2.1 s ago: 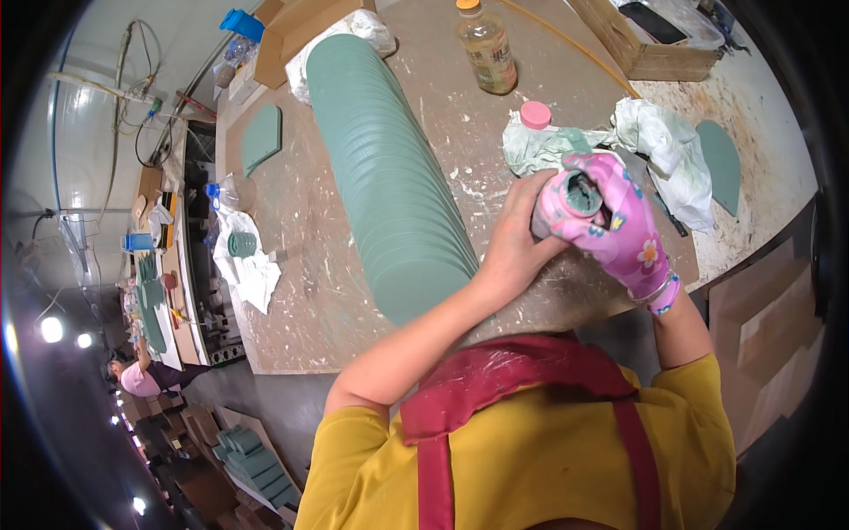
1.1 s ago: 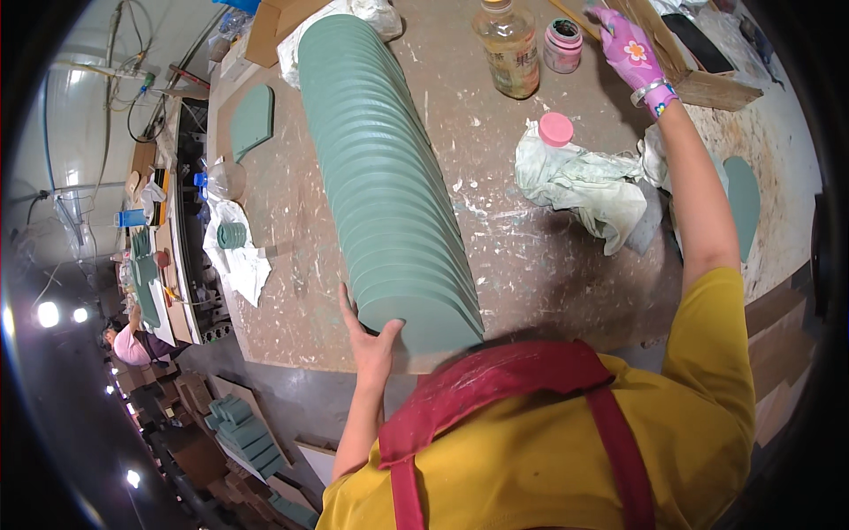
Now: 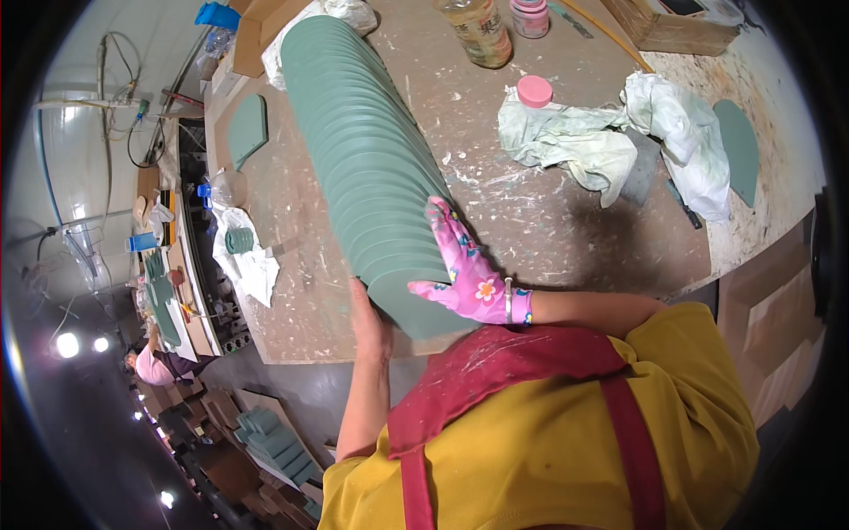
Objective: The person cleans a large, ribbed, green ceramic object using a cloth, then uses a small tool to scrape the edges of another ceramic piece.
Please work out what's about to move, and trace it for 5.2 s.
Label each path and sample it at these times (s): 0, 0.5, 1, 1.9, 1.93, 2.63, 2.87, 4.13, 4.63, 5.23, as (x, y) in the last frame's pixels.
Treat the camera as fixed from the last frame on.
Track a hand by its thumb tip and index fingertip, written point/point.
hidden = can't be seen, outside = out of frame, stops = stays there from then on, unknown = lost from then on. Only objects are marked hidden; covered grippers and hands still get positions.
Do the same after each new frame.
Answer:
ribbed stack of green arched panels: (371, 172) (372, 178) (376, 182) (369, 163) (366, 163) (365, 173) (365, 173) (380, 200) (384, 186) (373, 180)
green-stained white cloth: (570, 143) (570, 143) (570, 143) (570, 143) (570, 143) (570, 143) (570, 143) (453, 161) (464, 187) (459, 192)
left hand: (348, 275)/(369, 260) (397, 289)/(365, 258) (392, 288)/(368, 257) (305, 177)/(344, 160) (302, 169)/(345, 153) (292, 167)/(309, 157) (331, 257)/(327, 230) (422, 285)/(384, 242) (423, 284)/(372, 248) (453, 273)/(398, 214)
right hand: (413, 284)/(430, 204) (429, 284)/(453, 209) (431, 281)/(458, 217) (401, 125)/(423, 104) (392, 123)/(420, 97) (401, 120)/(427, 70) (570, 155)/(584, 117) (438, 106)/(430, 95) (444, 135)/(442, 123) (448, 176)/(449, 166)

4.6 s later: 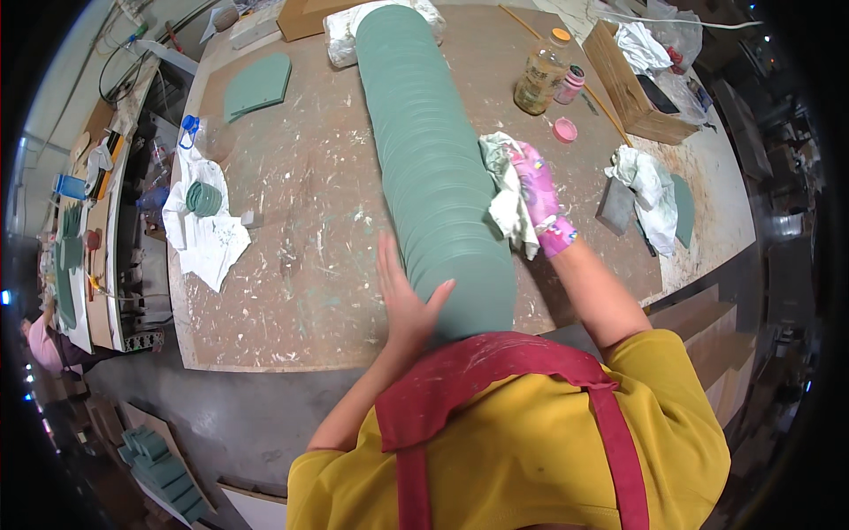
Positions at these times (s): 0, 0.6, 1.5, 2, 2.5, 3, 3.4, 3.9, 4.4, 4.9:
ribbed stack of green arched panels: (435, 172) (428, 163) (425, 175) (426, 167) (434, 156) (431, 142) (422, 157) (421, 168) (415, 160) (418, 156)
green-stained white cloth: (507, 192) (500, 195) (422, 178) (369, 249) (368, 280) (355, 274) (380, 41) (395, 51) (364, 92) (351, 71)
left hand: (447, 278)/(391, 235) (485, 266)/(453, 197) (463, 184)/(463, 158) (362, 219)/(359, 206) (353, 244)/(347, 230) (348, 244)/(347, 233) (383, 20)/(388, 3) (430, 49)/(433, 38) (365, 64)/(358, 52) (354, 49)/(348, 38)
right hand: (506, 145)/(499, 137) (496, 180)/(493, 173) (461, 228)/(486, 170) (457, 230)/(482, 179) (438, 242)/(470, 179) (452, 232)/(483, 172) (430, 94)/(466, 65) (420, 60)/(434, 50) (420, 64)/(438, 50) (427, 64)/(441, 49)

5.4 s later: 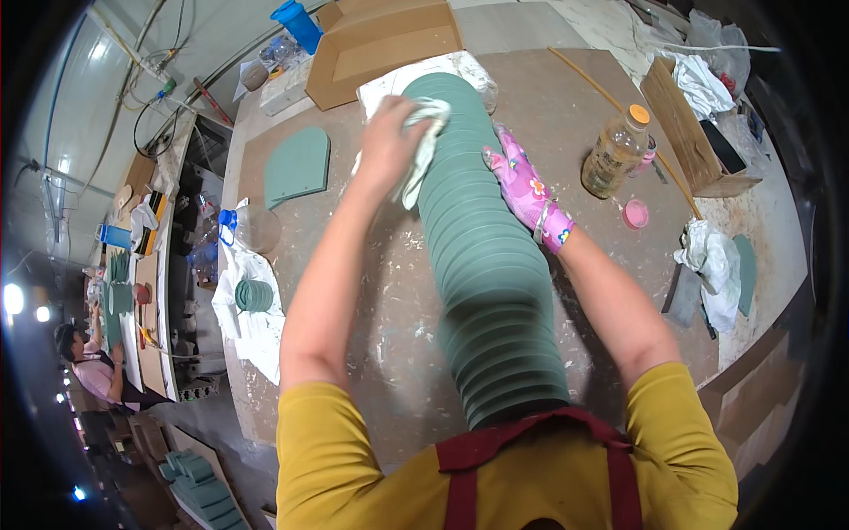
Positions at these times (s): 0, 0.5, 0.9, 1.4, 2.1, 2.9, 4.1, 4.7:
ribbed stack of green arched panels: (484, 245) (488, 243) (487, 244) (486, 245) (483, 242) (481, 246) (467, 252) (481, 246)
green-stained white cloth: (419, 146) (409, 217) (426, 142) (385, 170) (533, 180) (462, 102) (517, 165) (512, 109)
left hand: (426, 118)/(421, 103) (408, 187)/(397, 175) (434, 118)/(424, 103) (362, 126)/(361, 124) (463, 162)/(420, 115) (462, 158)/(406, 113) (441, 162)/(398, 126) (460, 159)/(414, 120)
right hand: (485, 148)/(500, 123) (490, 147)/(504, 124) (491, 148)/(505, 124) (488, 150)/(509, 104) (522, 153)/(521, 143) (481, 126)/(468, 103) (508, 143)/(499, 131) (514, 108)/(510, 95)

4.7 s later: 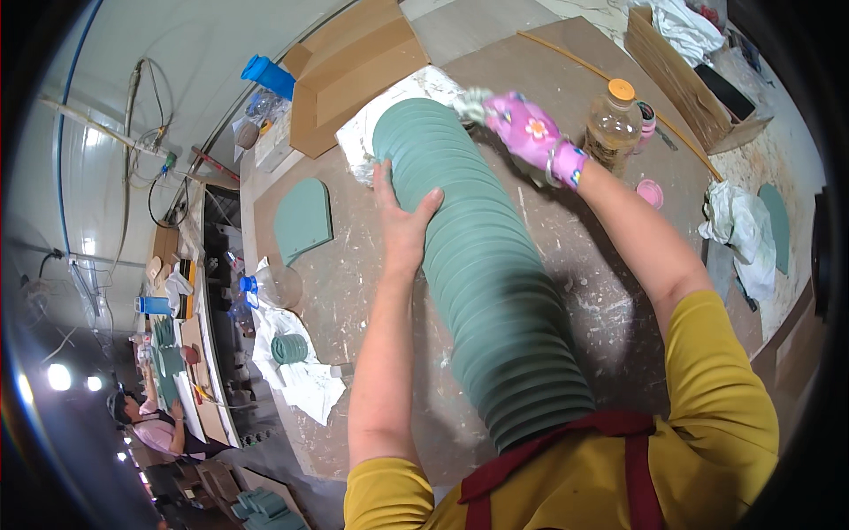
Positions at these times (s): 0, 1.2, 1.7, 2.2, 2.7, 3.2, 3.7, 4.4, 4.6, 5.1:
ribbed stack of green arched panels: (486, 269) (489, 266) (482, 266) (481, 262) (477, 283) (477, 283) (477, 283) (495, 302) (501, 310) (500, 287)
green-stained white cloth: (483, 117) (511, 126) (346, 108) (391, 223) (386, 273) (385, 314) (398, 297) (679, 201) stops
plastic bottle with orange cap: (612, 129) (612, 129) (612, 129) (612, 129) (612, 129) (602, 111) (580, 88) stops
left hand: (440, 189)/(388, 159) (439, 188)/(383, 157) (338, 119)/(320, 101) (372, 217)/(373, 205) (368, 266)/(368, 256) (362, 311)/(365, 297) (378, 308)/(351, 277) (537, 440)/(469, 397) (539, 427)/(473, 387) (417, 339)/(428, 311)
right hand: (485, 115)/(478, 102) (483, 115)/(486, 99) (424, 167)/(435, 108) (424, 176)/(438, 123) (471, 163)/(461, 91) (589, 49)/(586, 30) (501, 224)/(479, 107) (601, 388)/(620, 301) (558, 414)/(581, 338) (571, 258)/(563, 235)

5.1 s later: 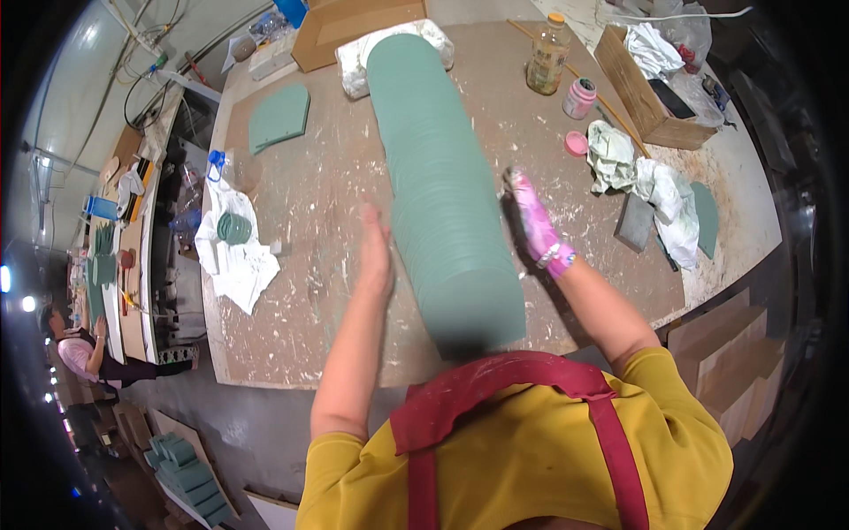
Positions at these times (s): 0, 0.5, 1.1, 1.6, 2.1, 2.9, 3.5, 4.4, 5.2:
ribbed stack of green arched panels: (444, 192) (444, 185) (440, 188) (443, 180) (444, 183) (445, 169) stops
small grey sponge pad: (280, 248) (280, 248) (280, 248) (280, 248) (280, 248) (280, 248) (283, 230) (254, 209) (222, 220)
green-coated stirring stick: hidden hidden hidden hidden hidden hidden hidden (232, 229) (216, 237)
left hand: (368, 206)/(378, 199) (385, 188)/(404, 186) (445, 276)/(393, 237) (452, 263)/(396, 224) (456, 268)/(407, 232) (230, 297)/(233, 290) (231, 244)/(228, 235) (228, 226)/(231, 233) (204, 239)/(210, 246)
right hand: (509, 176)/(506, 167) (490, 163)/(493, 153) (476, 252)/(492, 195) (493, 255)/(510, 207) (495, 265)/(517, 216) (287, 264)/(279, 235) (281, 239)/(289, 227) (251, 204)/(260, 192) (221, 221)/(225, 204)

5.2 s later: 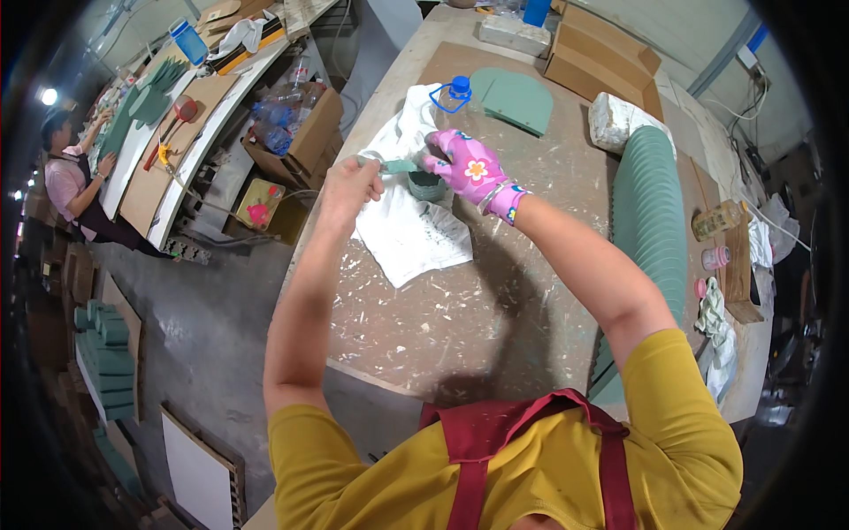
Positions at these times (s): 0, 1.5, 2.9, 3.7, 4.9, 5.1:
small grey sponge pad: (427, 156) (430, 152) (699, 342) (675, 333) (679, 336) (670, 356)
green-coated stirring stick: (397, 167) (413, 171) (425, 176) stops
left hand: (377, 158)/(378, 171) (404, 177)/(401, 182) (583, 383)/(575, 324) (596, 370)/(583, 323) stops
right hand: (426, 157)/(431, 139) (431, 151)/(435, 133) (711, 348)/(711, 332) (669, 341)/(683, 321) (684, 340)/(688, 322) (679, 354)/(674, 345)

